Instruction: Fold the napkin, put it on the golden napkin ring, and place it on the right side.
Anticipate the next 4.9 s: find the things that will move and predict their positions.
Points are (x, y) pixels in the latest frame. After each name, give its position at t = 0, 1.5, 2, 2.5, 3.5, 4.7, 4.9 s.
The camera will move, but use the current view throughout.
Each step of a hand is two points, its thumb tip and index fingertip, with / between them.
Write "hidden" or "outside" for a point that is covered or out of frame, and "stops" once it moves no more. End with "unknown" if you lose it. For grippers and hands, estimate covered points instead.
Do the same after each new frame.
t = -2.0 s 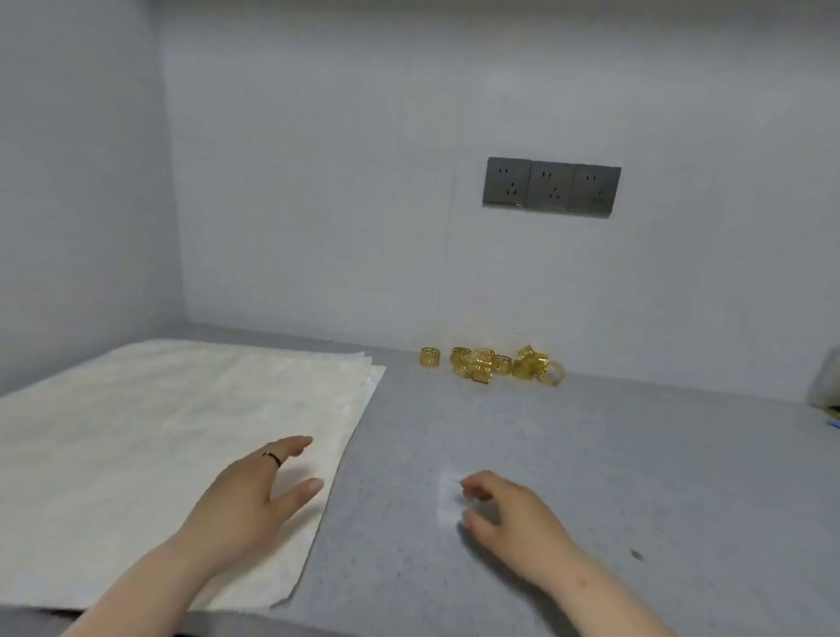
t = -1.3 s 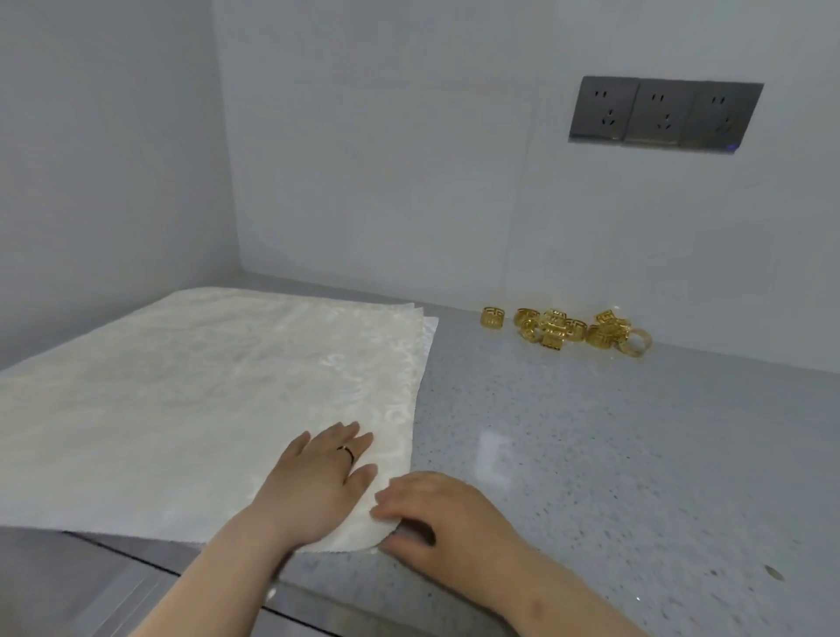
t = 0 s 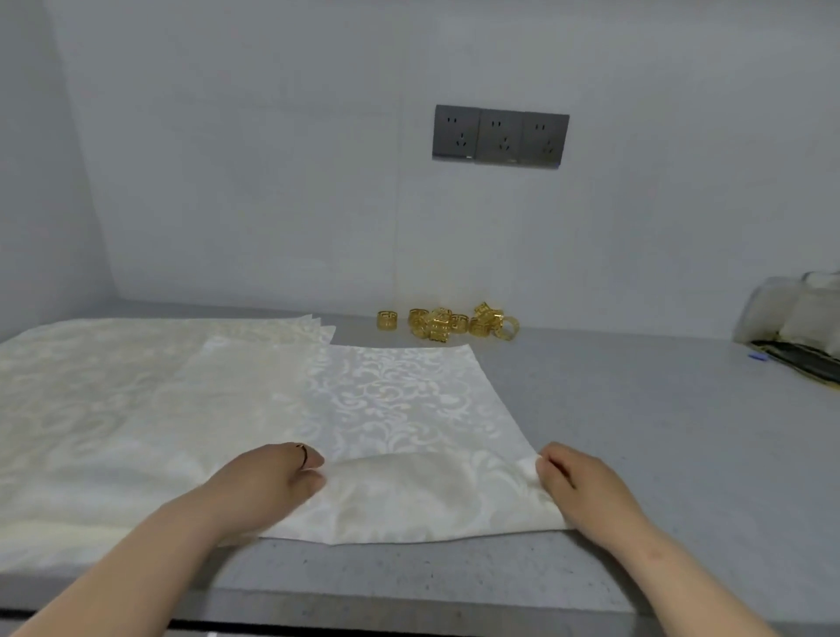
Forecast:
white patterned cloth napkin: (304, 427) (478, 421) (470, 428) (457, 430) (457, 419) (503, 416) (504, 427)
left hand: (330, 457)/(333, 439) (346, 389)/(346, 391) (354, 395)/(356, 390) (363, 412)/(353, 416) (349, 378)/(350, 362) (426, 453)/(443, 421) (400, 431)/(396, 397)
right hand: (534, 456)/(547, 482) (663, 407)/(666, 405) (520, 411)/(512, 396) (537, 447)/(545, 450) (507, 374)/(508, 381) (488, 439)/(501, 415) (602, 450)/(630, 442)

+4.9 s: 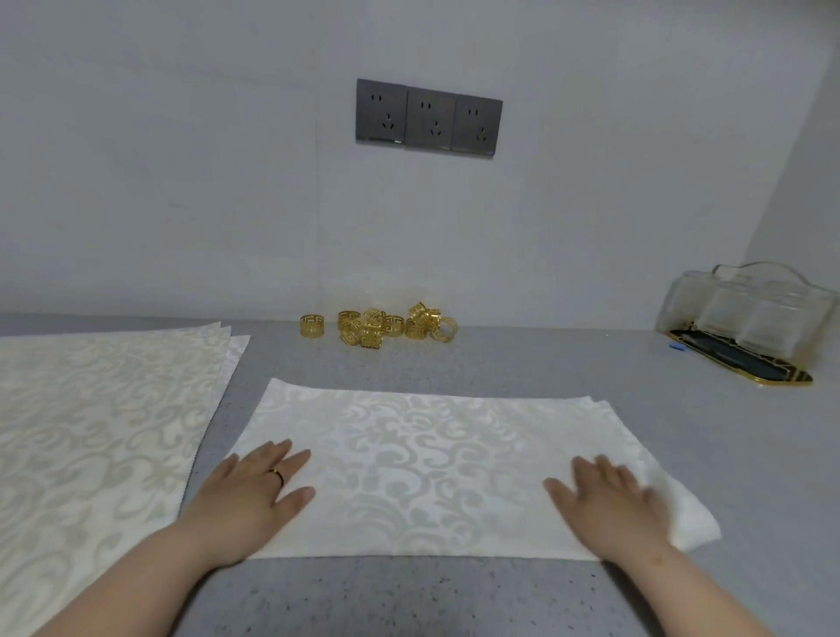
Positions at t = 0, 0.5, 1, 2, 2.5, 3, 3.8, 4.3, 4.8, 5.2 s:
white patterned cloth napkin: (440, 469) (447, 468) (444, 468) (428, 468) (434, 470) (437, 473) (448, 468) (392, 485) (426, 494) (476, 468)
left hand: (318, 475)/(314, 429) (314, 476)/(311, 432) (307, 475)/(305, 432) (251, 431)/(232, 418) (422, 510)/(397, 455) (293, 486)/(260, 440) (250, 482)/(221, 475) (191, 399)/(191, 400) (457, 346)/(470, 379) (489, 589)/(474, 461)
right hand: (547, 471)/(573, 455) (650, 467)/(663, 454) (656, 473)/(644, 461) (637, 467)/(633, 448) (384, 481)/(410, 466) (567, 477)/(590, 448) (445, 532)/(426, 455) (319, 549)/(340, 483) (450, 355)/(422, 385) (539, 422)/(519, 390)

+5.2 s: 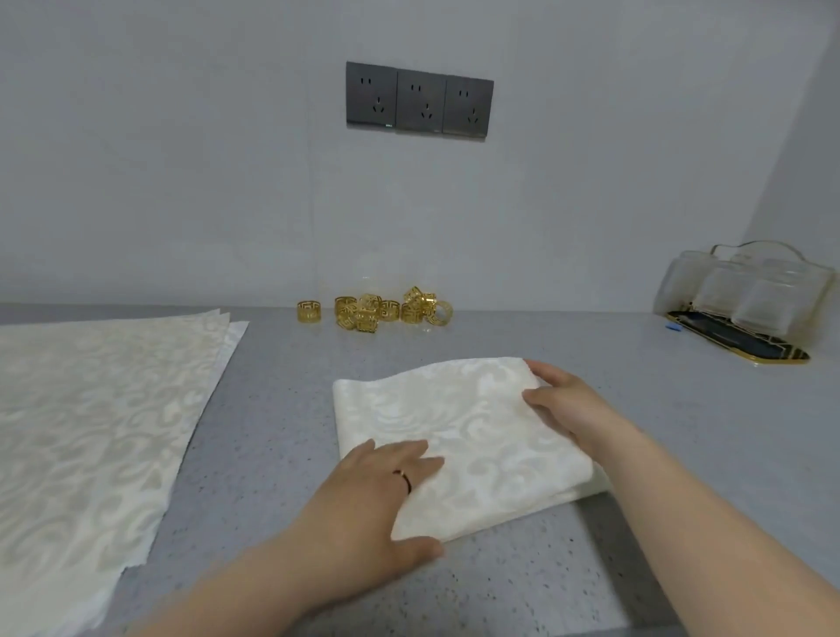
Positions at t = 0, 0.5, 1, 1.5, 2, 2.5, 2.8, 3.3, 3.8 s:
white patterned cloth napkin: (459, 440) (439, 443) (441, 439) (446, 428) (437, 431) (432, 441) stops
left hand: (463, 546)/(456, 432) (375, 528)/(392, 466) (361, 511)/(392, 433) (364, 506)/(402, 430) (354, 489)/(378, 441) (340, 507)/(384, 445) (349, 507)/(387, 443) (355, 500)/(382, 431) (359, 511)/(361, 426)
right hand: (523, 397)/(504, 366) (504, 432)/(508, 404) (506, 409)/(506, 391) (519, 380)/(508, 364) (504, 386)/(503, 382) (504, 380)/(503, 365) (490, 393)/(503, 376) (514, 380)/(514, 360) (424, 468)/(425, 428)

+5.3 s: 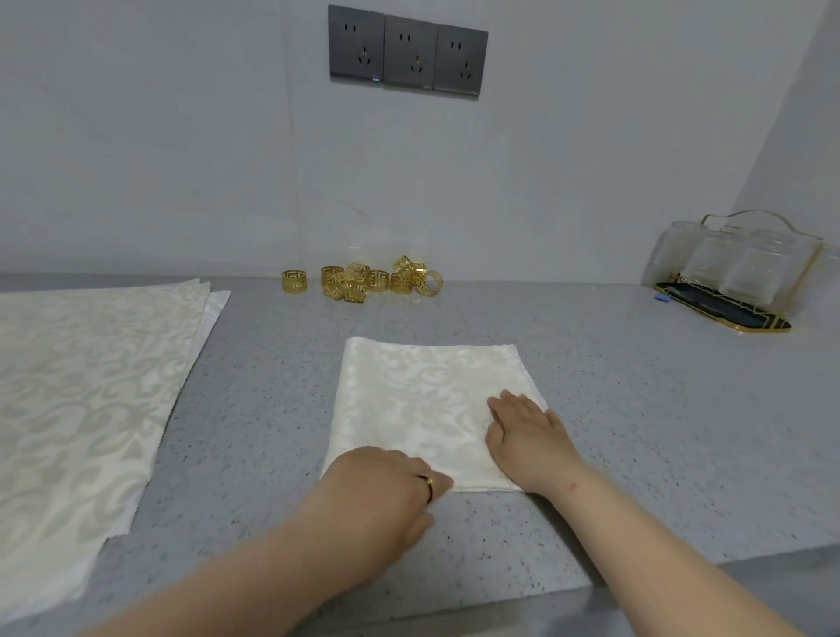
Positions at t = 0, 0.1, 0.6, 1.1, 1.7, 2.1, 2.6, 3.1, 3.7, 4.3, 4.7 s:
white patterned cloth napkin: (436, 410) (439, 411) (390, 419) (370, 414) (364, 411) (363, 431) (369, 426) (368, 417) (368, 418) (371, 396) (368, 391)
left hand: (442, 505)/(457, 485) (415, 521)/(423, 512) (243, 402)/(261, 401) (365, 504)/(362, 451) (274, 466)/(302, 449) (227, 509)/(254, 494) (276, 453)/(265, 443) (274, 458)/(273, 439) (273, 495)/(279, 477) (280, 402)/(259, 423) (286, 378)/(269, 363)
right hand: (490, 416)/(485, 387) (483, 425)/(488, 398) (402, 495)/(411, 459) (338, 482)/(369, 459) (467, 445)/(431, 429) (480, 464)/(470, 472) (463, 425)/(464, 436) (457, 414)/(457, 408) (455, 497)/(439, 438) (469, 397)/(457, 404) (440, 383)/(448, 372)

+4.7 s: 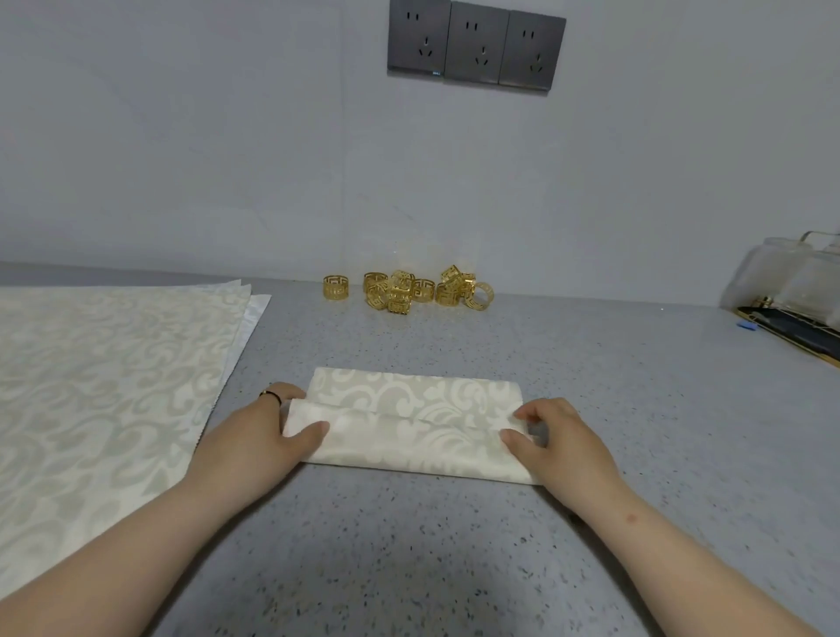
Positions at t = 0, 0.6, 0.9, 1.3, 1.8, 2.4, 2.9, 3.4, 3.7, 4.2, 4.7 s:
white patterned cloth napkin: (416, 427) (413, 419) (418, 432) (426, 521) (426, 505) (424, 481) (410, 460) (410, 462) (407, 457) (389, 465) (347, 420)
left hand: (326, 407)/(308, 388) (316, 463)/(342, 394) (331, 446)/(347, 409) (296, 505)/(310, 516) (313, 475)/(339, 466) (364, 458)/(370, 429) (453, 510)/(474, 427) (445, 493)/(464, 429) (445, 484)/(458, 428) (487, 477)/(470, 404) (432, 396)/(417, 394)
right hand: (499, 423)/(506, 409) (501, 475)/(491, 451) (527, 463)/(498, 446) (552, 499)/(543, 498) (538, 472)/(529, 476) (515, 470)/(491, 457) (481, 433)/(472, 442) (490, 483)/(488, 472) (487, 449)/(474, 438) (477, 431)/(465, 423) (469, 370)/(467, 353)

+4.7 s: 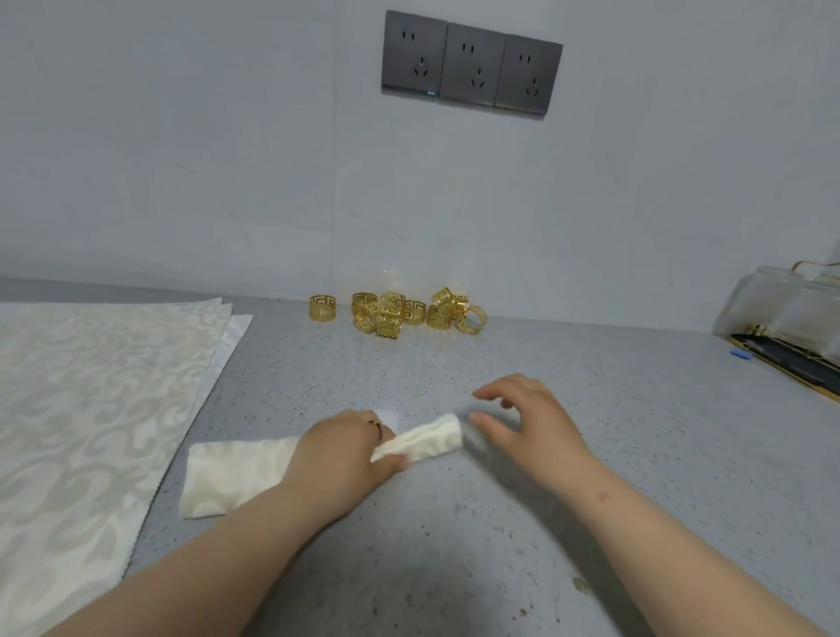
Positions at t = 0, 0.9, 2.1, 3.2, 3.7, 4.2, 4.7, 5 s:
white patterned cloth napkin: (328, 464) (286, 434) (329, 464) (343, 441) (347, 440) (370, 460) (398, 469) (406, 467)
golden napkin ring: (387, 327) (398, 314) (434, 434) (371, 441) (351, 441) (377, 463) (411, 470) (424, 469)
left hand: (422, 438)/(407, 433) (364, 390)/(365, 394) (411, 430)/(425, 410) (395, 440)/(394, 404) (373, 431)/(380, 397) (409, 479)/(414, 388) (369, 510)/(361, 445) (382, 486)/(365, 446)
right hand: (463, 409)/(461, 389) (383, 321)/(403, 301) (422, 454)/(434, 403) (448, 429)/(448, 423) (465, 420)/(470, 392) (464, 433)/(467, 436) (389, 476)/(392, 396) (391, 476)/(395, 414)

